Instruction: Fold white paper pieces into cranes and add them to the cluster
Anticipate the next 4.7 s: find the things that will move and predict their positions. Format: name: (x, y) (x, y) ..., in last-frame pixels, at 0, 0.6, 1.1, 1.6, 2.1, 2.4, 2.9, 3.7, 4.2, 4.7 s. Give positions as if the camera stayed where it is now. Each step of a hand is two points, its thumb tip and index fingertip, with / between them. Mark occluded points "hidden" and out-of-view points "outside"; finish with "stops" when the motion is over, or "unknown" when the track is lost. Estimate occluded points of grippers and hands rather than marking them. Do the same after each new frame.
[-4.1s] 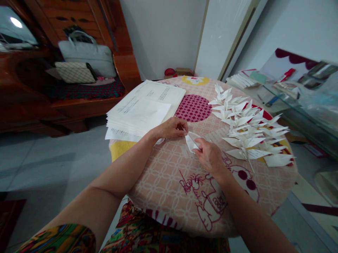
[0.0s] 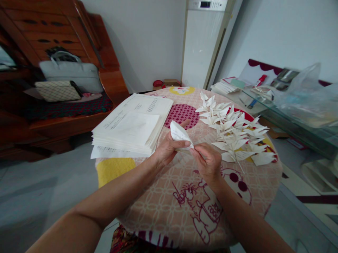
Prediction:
partly folded white paper: (181, 135) (183, 139) (186, 143) (186, 140) (180, 156) (180, 162) (181, 160) (183, 160) (178, 159) (177, 158)
left hand: (192, 144)/(189, 122) (192, 142)/(191, 126) (184, 135)/(186, 125) (181, 141)/(183, 132) (178, 145)/(182, 142) (180, 159)/(179, 156) (177, 160)/(176, 158) (175, 175)/(181, 166) (168, 167)/(174, 163) (166, 153)/(171, 154)
right hand: (193, 149)/(190, 154) (194, 149)/(192, 155) (195, 147)/(195, 149) (198, 149)/(197, 149) (185, 169)/(185, 171) (187, 166)/(186, 169) (189, 166)/(190, 170) (189, 156)/(190, 156) (185, 164)/(176, 162) (184, 164)/(176, 162)

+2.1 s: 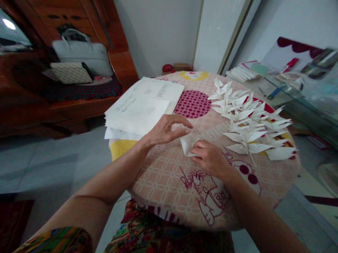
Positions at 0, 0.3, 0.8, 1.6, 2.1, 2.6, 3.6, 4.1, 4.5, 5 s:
partly folded white paper: (189, 144) (189, 149) (190, 147) (192, 147) (186, 146) (186, 146) (189, 148) (194, 149) (195, 149) (191, 148)
left hand: (189, 131)/(193, 129) (189, 146)/(188, 143) (186, 147)/(184, 145) (183, 161)/(189, 153) (177, 153)/(183, 150) (175, 140)/(180, 140) (181, 150)/(192, 145) (183, 148)/(190, 146) (182, 149)/(190, 147) (184, 148)/(191, 149)
right hand: (192, 157)/(192, 158) (195, 154)/(193, 157) (197, 154)/(197, 158) (199, 144)/(199, 144) (193, 152)/(184, 149) (192, 152)/(184, 149) (192, 152)/(186, 153) (203, 145)/(198, 144) (207, 146)/(205, 146) (195, 140)/(194, 141)

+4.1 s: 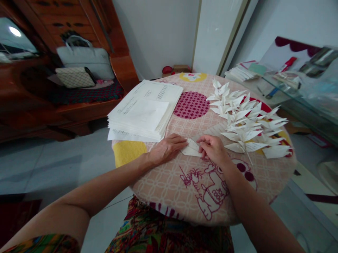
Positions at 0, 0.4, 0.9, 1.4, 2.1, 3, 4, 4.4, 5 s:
partly folded white paper: (192, 148) (193, 148) (190, 147) (182, 145) (182, 145) (181, 144) (189, 147) (192, 148) (189, 147)
left hand: (182, 148)/(189, 146) (181, 148)/(189, 147) (183, 148)/(190, 148) (176, 141)/(181, 138) (177, 139)/(180, 141) (172, 137)/(177, 139) (185, 148)/(191, 141) stops
right hand: (201, 144)/(197, 143) (205, 145)/(203, 145) (193, 140)/(192, 141) (187, 147)/(184, 141) (186, 148)/(184, 138) (186, 149)/(181, 144) (188, 150)/(190, 142) (196, 155)/(198, 149) (195, 151)/(193, 153)

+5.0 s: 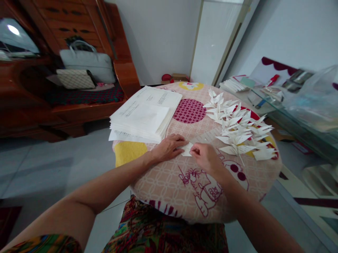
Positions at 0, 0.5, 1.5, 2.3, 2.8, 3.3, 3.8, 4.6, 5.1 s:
partly folded white paper: (187, 150) (183, 148) (182, 148) (188, 146) (197, 144) (195, 147) stops
left hand: (183, 150)/(189, 144) (178, 145)/(184, 139) (173, 143)/(174, 144) (181, 141)/(178, 141) (194, 133)/(190, 131) (192, 133)/(190, 130) (200, 138)/(193, 138) (193, 124)/(193, 131) (198, 134)/(192, 139)
right hand: (193, 153)/(191, 155) (186, 152)/(184, 147) (186, 152)/(184, 148) (189, 151)/(196, 146) (198, 141)/(197, 147) (192, 147)/(193, 149) stops

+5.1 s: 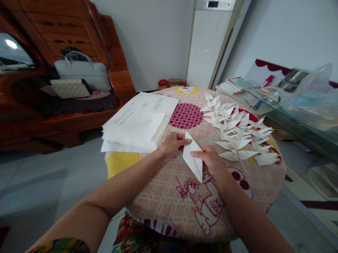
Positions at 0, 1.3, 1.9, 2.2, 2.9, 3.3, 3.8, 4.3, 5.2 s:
left hand: (195, 141)/(189, 146) (181, 157)/(186, 152) (187, 158)/(189, 153) (186, 156)/(189, 152) (187, 157)/(192, 154) (192, 162)/(196, 150) (192, 163)/(197, 151) (190, 161)/(195, 151) (187, 160)/(195, 151)
right hand: (190, 154)/(190, 155) (197, 158)/(194, 160) (208, 153)/(203, 151) (213, 158)/(205, 157) (209, 157)/(205, 157) (209, 156)/(205, 158) (209, 156)/(205, 159) (209, 155)/(206, 158) (206, 155)/(204, 152)

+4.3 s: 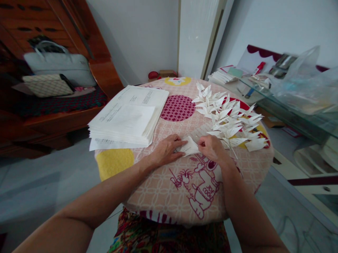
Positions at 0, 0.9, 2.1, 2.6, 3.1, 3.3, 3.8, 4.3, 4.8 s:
left hand: (183, 153)/(187, 143) (180, 152)/(188, 143) (180, 152)/(187, 143) (181, 152)/(187, 143) (180, 150)/(186, 142) (180, 148)/(185, 144) (188, 148)/(185, 151) (181, 152)/(180, 152) (184, 148)/(180, 151)
right hand: (201, 145)/(199, 148) (198, 145)/(196, 143) (199, 146)/(196, 142) (197, 148)/(196, 142) (194, 148)/(193, 148) (191, 148)/(191, 148) (191, 146)/(193, 149) (192, 148)/(192, 147) (188, 150)/(186, 153)

